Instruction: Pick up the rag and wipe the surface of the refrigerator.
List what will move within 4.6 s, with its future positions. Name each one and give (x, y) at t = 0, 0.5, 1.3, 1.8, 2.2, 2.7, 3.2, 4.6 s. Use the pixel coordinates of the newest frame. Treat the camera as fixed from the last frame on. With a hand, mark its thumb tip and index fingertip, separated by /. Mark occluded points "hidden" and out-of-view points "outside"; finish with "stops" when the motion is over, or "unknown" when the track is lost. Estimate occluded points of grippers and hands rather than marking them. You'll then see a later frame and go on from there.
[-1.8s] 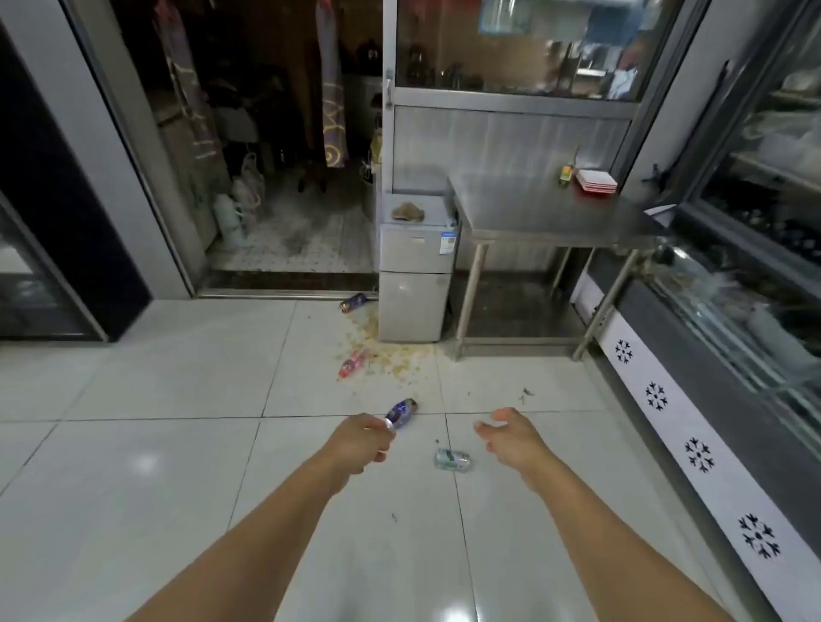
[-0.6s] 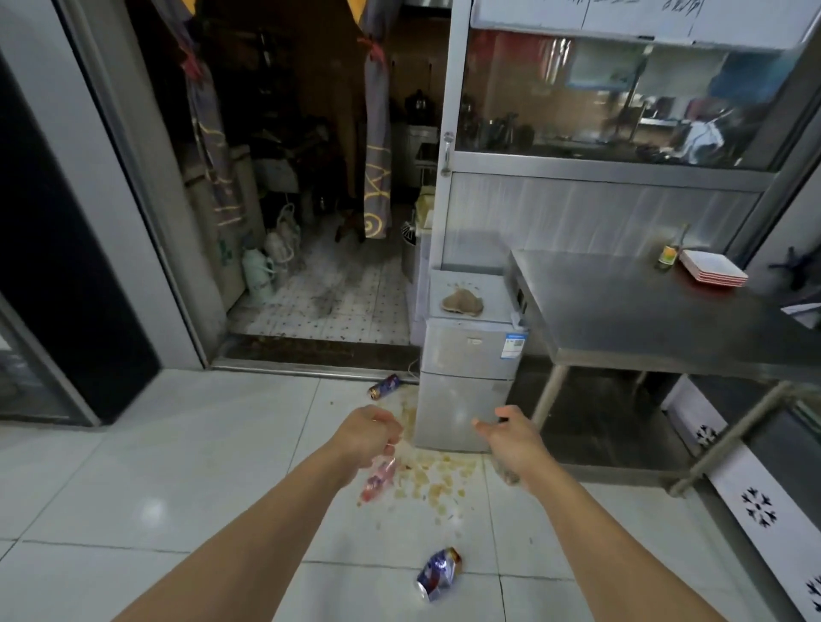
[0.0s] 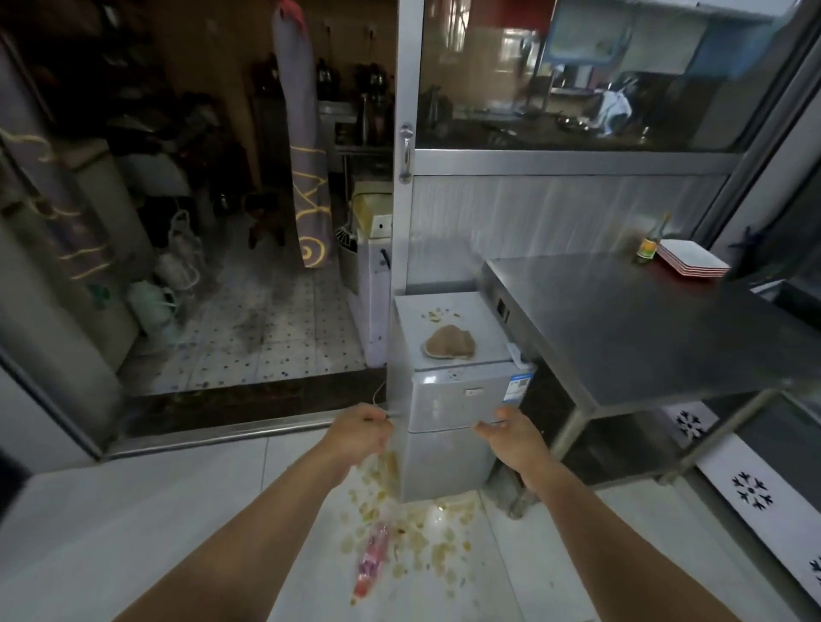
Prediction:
brown-gray rag: (449, 342) (449, 342) (442, 331) (422, 291) (399, 272) (386, 249) (388, 278) (478, 310)
left hand: (393, 424)/(391, 416) (398, 332)/(394, 334) (400, 316)/(404, 316) (421, 273)/(422, 278) (400, 251)/(399, 252) (384, 218)/(382, 225) (383, 268)/(398, 266) (429, 303)/(446, 295)
right hand: (471, 420)/(482, 415) (443, 338)/(455, 338) (453, 337)/(452, 331) (427, 298)/(430, 285) (410, 281)/(416, 260) (404, 237)/(406, 243) (386, 266)/(402, 266) (461, 311)/(482, 308)

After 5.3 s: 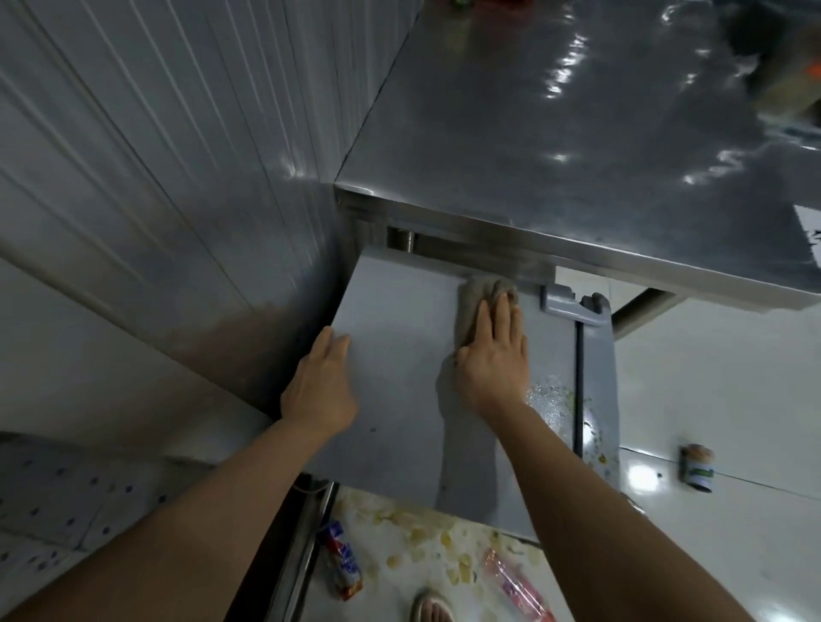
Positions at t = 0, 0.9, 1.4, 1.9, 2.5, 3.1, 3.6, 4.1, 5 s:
brown-gray rag: (482, 308) (500, 412) (561, 356) (607, 388) (607, 318) (597, 300) (569, 292) (605, 339) (584, 327)
left hand: (346, 387)/(341, 329) (344, 454)/(335, 413) (485, 423)/(485, 369) (495, 433)/(501, 380) (490, 359)/(489, 310) (472, 346)/(473, 297) (476, 345)/(475, 296) (473, 346)/(474, 297) (415, 346)/(424, 298)
right hand: (467, 341)/(489, 298) (491, 453)/(506, 399) (547, 394)/(575, 355) (579, 429)/(614, 387) (588, 344)/(616, 309) (578, 320)/(585, 296) (537, 328)/(549, 289) (575, 374)/(600, 341) (573, 354)/(579, 329)

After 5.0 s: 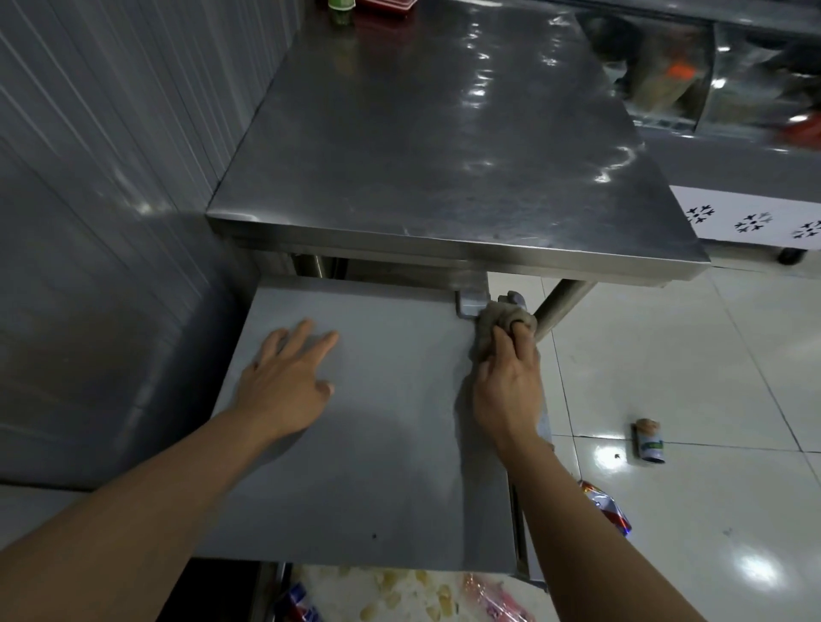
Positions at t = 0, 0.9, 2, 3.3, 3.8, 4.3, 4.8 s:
brown-gray rag: (500, 327) (427, 287) (275, 305) (302, 375) (406, 390) (491, 408) (539, 385)
left hand: (330, 377)/(333, 324) (294, 398)/(273, 341) (277, 423)/(236, 364) (258, 501)/(234, 463) (350, 469)/(335, 417) (424, 462)/(413, 408) (437, 470)/(428, 416)
right hand: (493, 357)/(497, 330) (409, 313)/(423, 279) (292, 338)/(272, 301) (332, 414)/(300, 381) (422, 443)/(402, 403) (500, 463)/(491, 420) (529, 433)/(542, 385)

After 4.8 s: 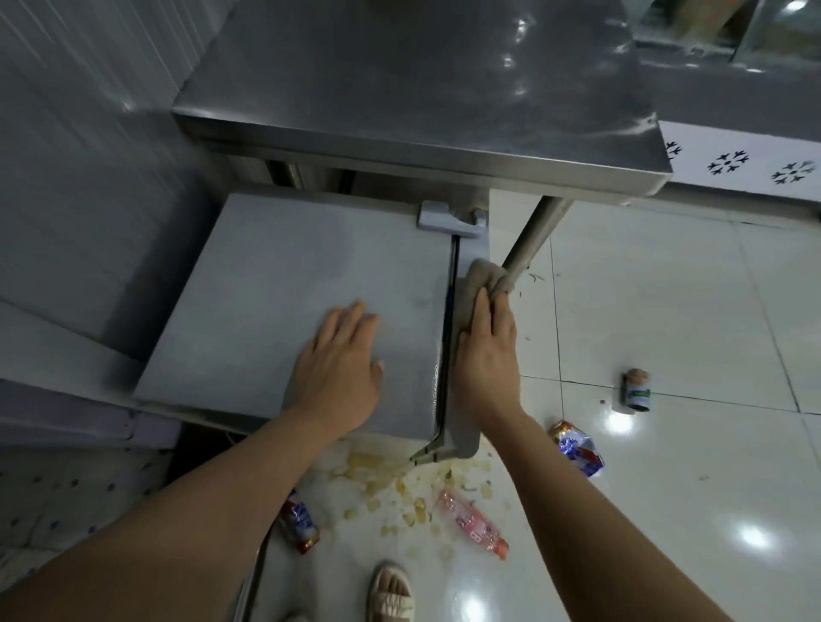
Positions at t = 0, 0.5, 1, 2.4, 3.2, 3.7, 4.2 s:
brown-gray rag: (480, 287) (437, 335) (300, 352) (313, 350) (136, 371) (301, 378) (373, 385)
left hand: (377, 358)/(374, 311) (288, 403)/(285, 352) (212, 414)/(231, 356) (141, 451)/(143, 386) (100, 473)/(99, 411) (173, 452)/(171, 385) (210, 467)/(218, 397)
right hand: (465, 330)/(484, 288) (431, 377)/(443, 330) (284, 395)/(296, 345) (300, 399)/(317, 350) (126, 443)/(130, 395) (330, 430)/(306, 387) (374, 430)/(370, 391)

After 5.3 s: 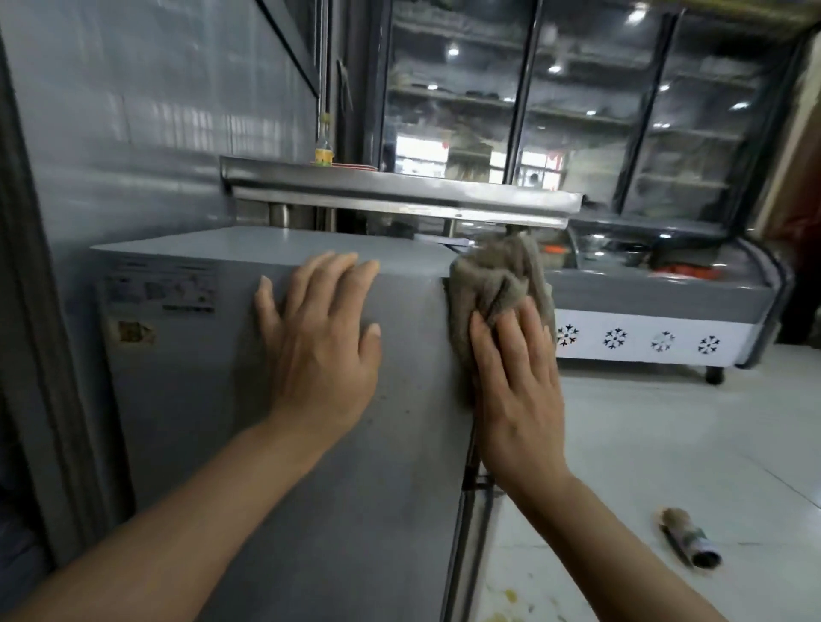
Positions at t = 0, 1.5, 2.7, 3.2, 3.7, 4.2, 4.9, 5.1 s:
brown-gray rag: (498, 292) (270, 273) (127, 259) (151, 446) (242, 499) (323, 487) (463, 400) (466, 417)
left hand: (371, 325)/(367, 265) (176, 361)/(158, 268) (59, 441)/(31, 359) (62, 493)/(52, 410) (168, 499)/(126, 413) (198, 506)/(146, 422) (308, 554)/(317, 457) (304, 554)/(314, 458)
right hand: (492, 364)/(485, 308) (275, 350)/(251, 282) (123, 342)/(104, 284) (190, 498)/(144, 460) (289, 556)/(238, 518) (364, 539)/(312, 504) (472, 456)/(463, 402) (461, 474)/(462, 422)

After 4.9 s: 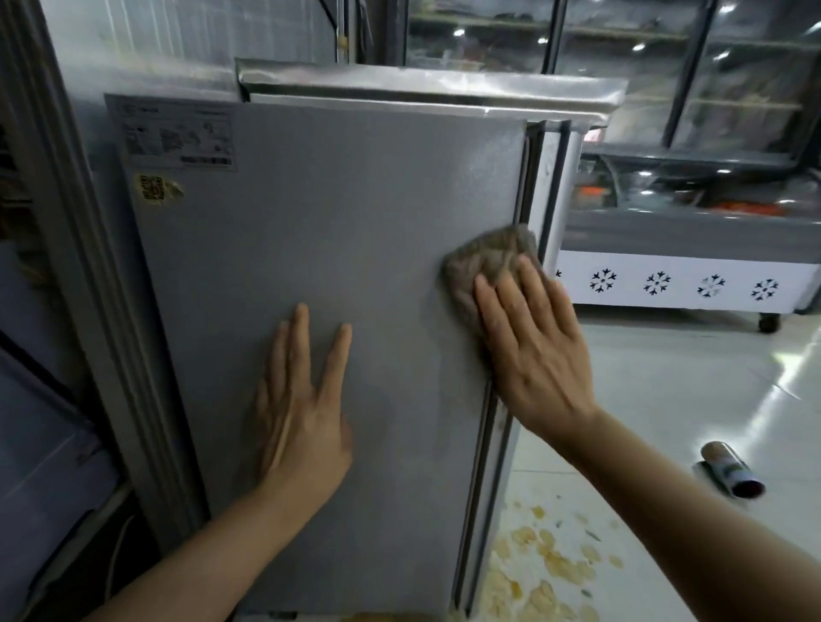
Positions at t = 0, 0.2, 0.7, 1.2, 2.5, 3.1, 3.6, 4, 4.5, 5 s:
brown-gray rag: (489, 268) (492, 290) (466, 346) (384, 382) (257, 460) (206, 434) (230, 470) (282, 524) (331, 508) (390, 486)
left hand: (336, 427)/(340, 331) (333, 430)/(338, 334) (310, 483)/(340, 395) (267, 479)/(279, 391) (216, 494)/(162, 429) (170, 518)/(155, 462) (189, 530)/(174, 468) (236, 527)/(183, 461) (261, 525)/(189, 459) (309, 534)/(266, 454)
right hand: (499, 327)/(488, 268) (487, 351)/(488, 292) (459, 406)/(454, 351) (402, 434)/(375, 390) (293, 500)/(251, 476) (225, 474)/(188, 454) (264, 503)/(221, 484) (318, 560)/(286, 539) (375, 541)/(333, 518) (430, 521)/(389, 500)

